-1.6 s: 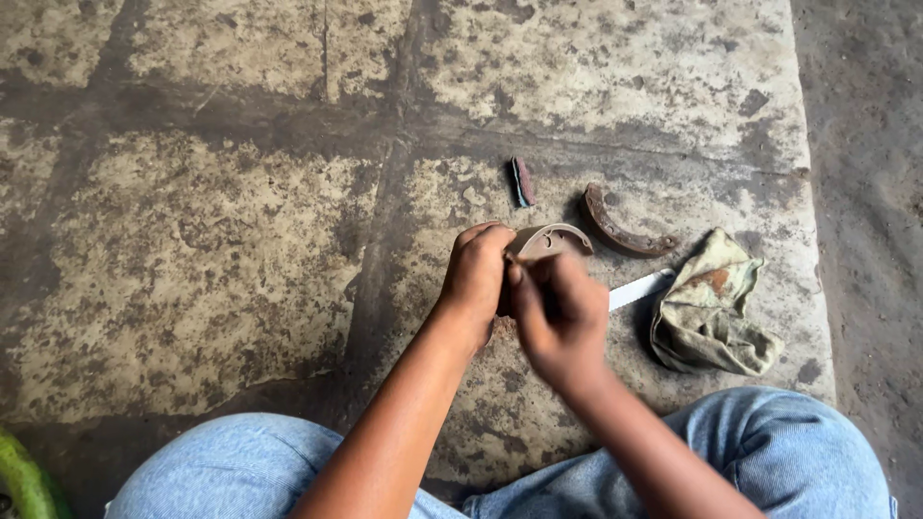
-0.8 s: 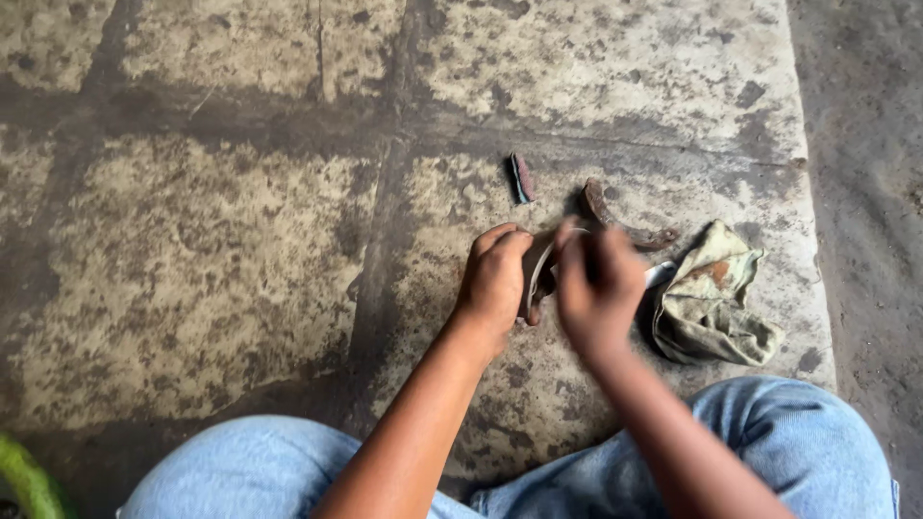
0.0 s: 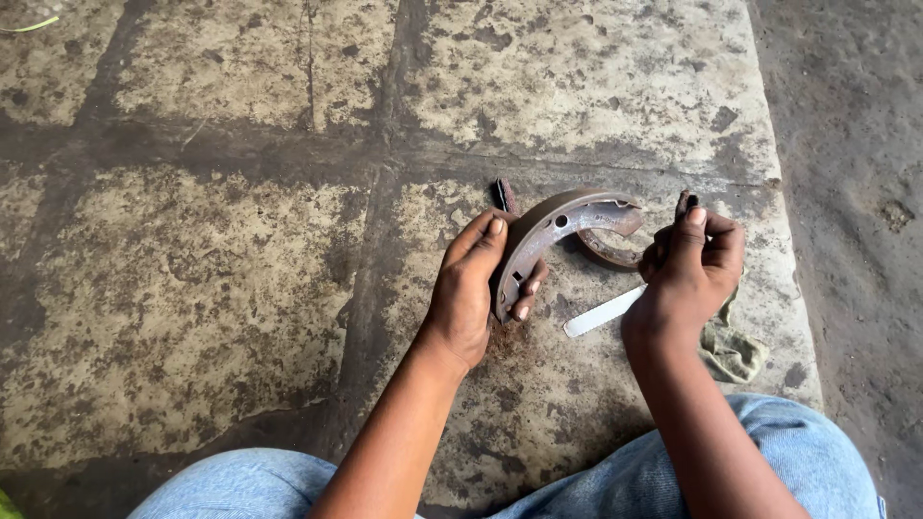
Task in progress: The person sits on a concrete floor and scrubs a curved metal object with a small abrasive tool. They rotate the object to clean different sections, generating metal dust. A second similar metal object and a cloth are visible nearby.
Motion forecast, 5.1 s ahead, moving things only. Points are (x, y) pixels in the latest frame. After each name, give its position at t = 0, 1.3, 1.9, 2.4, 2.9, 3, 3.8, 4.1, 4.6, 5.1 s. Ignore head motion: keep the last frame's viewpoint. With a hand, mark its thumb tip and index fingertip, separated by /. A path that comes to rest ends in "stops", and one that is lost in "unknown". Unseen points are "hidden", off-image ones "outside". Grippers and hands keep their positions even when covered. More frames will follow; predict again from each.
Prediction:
curved rusty brake shoe: (542, 225) (580, 284) (530, 252) (517, 243) (540, 256) (530, 248) (573, 269) (585, 278) (516, 290) (505, 304)
folded dark sandpaper piece: (688, 206) (606, 218) (576, 229) (540, 282) (559, 274) (545, 284) (598, 256) (625, 237) (630, 235) (620, 239)
left hand: (498, 217)/(528, 235) (562, 243)/(583, 304) (498, 214)/(548, 254) (479, 224)/(535, 246) (510, 241)/(560, 271) (501, 231)/(552, 266) (545, 255)/(577, 284) (557, 262)/(555, 305) (500, 227)/(532, 296) (469, 210)/(533, 291)
right hand: (700, 209)/(689, 225) (628, 210)/(615, 218) (581, 233)/(579, 231) (545, 266)/(550, 279) (568, 258)/(577, 277) (558, 263)/(567, 282) (613, 245)/(610, 265) (647, 219)/(637, 235) (654, 218)/(641, 227) (639, 225)/(629, 230)

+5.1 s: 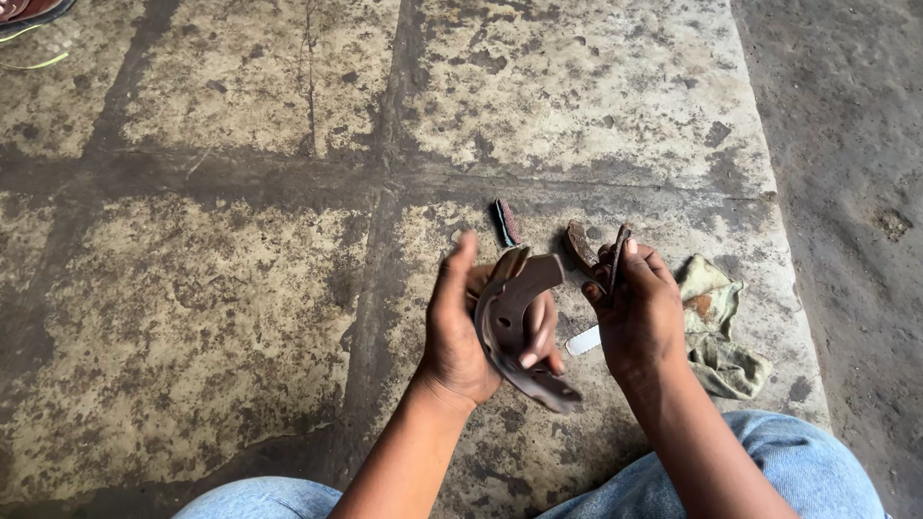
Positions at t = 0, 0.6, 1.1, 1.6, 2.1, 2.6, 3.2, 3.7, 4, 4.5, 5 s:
curved rusty brake shoe: (500, 329) (476, 296) (471, 294) (467, 294) (481, 305) (536, 343) (475, 303) (486, 303) (484, 301) (503, 309) (504, 323)
folded dark sandpaper piece: (617, 259) (601, 266) (542, 288) (537, 296) (543, 305) (541, 297) (539, 288) (537, 296) (539, 290) (545, 284) (546, 295)
left hand: (463, 238)/(529, 314) (444, 256)/(476, 240) (432, 255)/(467, 244) (426, 257)/(451, 239) (437, 264)/(457, 241) (494, 277)/(491, 286) (428, 252)/(454, 240) (444, 265)/(468, 248) (444, 263)/(470, 243) (467, 272)/(494, 255) (466, 288)/(493, 270)
right hand: (635, 245)/(626, 250) (611, 249)/(608, 264) (551, 286)/(543, 288) (533, 306)/(539, 299) (543, 311)/(521, 293) (596, 261)/(567, 255) (546, 291)/(539, 293) (543, 300)/(516, 294) (541, 294)/(512, 297) (546, 291)/(551, 312) (532, 297)/(543, 323)

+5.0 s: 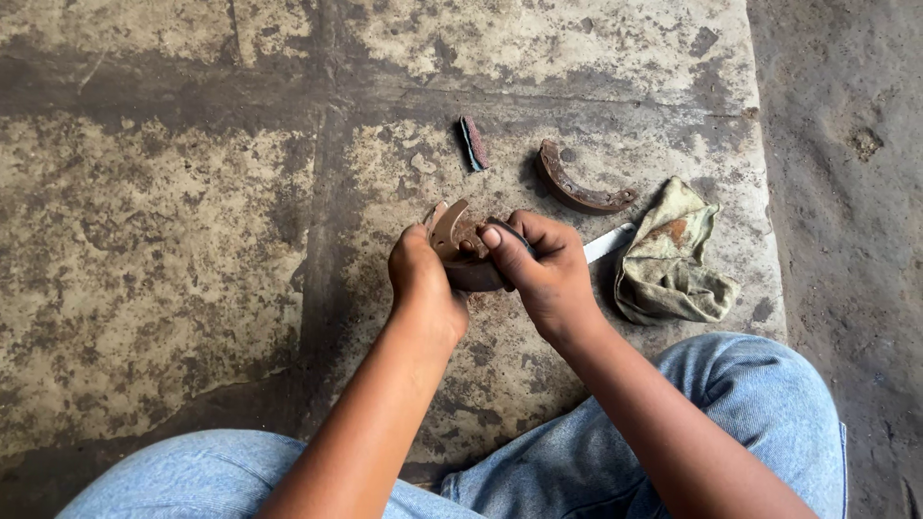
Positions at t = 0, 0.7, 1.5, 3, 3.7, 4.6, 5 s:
curved rusty brake shoe: (459, 265) (441, 248) (422, 238) (463, 254) (458, 297) (449, 257) (372, 220)
folded dark sandpaper piece: (508, 234) (471, 212) (514, 144) (655, 146) (625, 180) (520, 335) (520, 335)
stained pale green cloth: (671, 259) (671, 259) (671, 259) (671, 259) (671, 259) (671, 259) (715, 259)
left hand: (416, 226)/(447, 206) (392, 207)/(423, 184) (377, 181)/(404, 175) (454, 275)/(439, 211) (420, 255)/(419, 244) (432, 277)/(423, 273) (377, 247)/(359, 253)
right hand: (492, 236)/(503, 265) (488, 226)/(484, 240) (532, 162)/(526, 171) (663, 157)/(669, 157) (651, 165)/(651, 154) (584, 266)/(560, 244) (646, 252)/(645, 226)

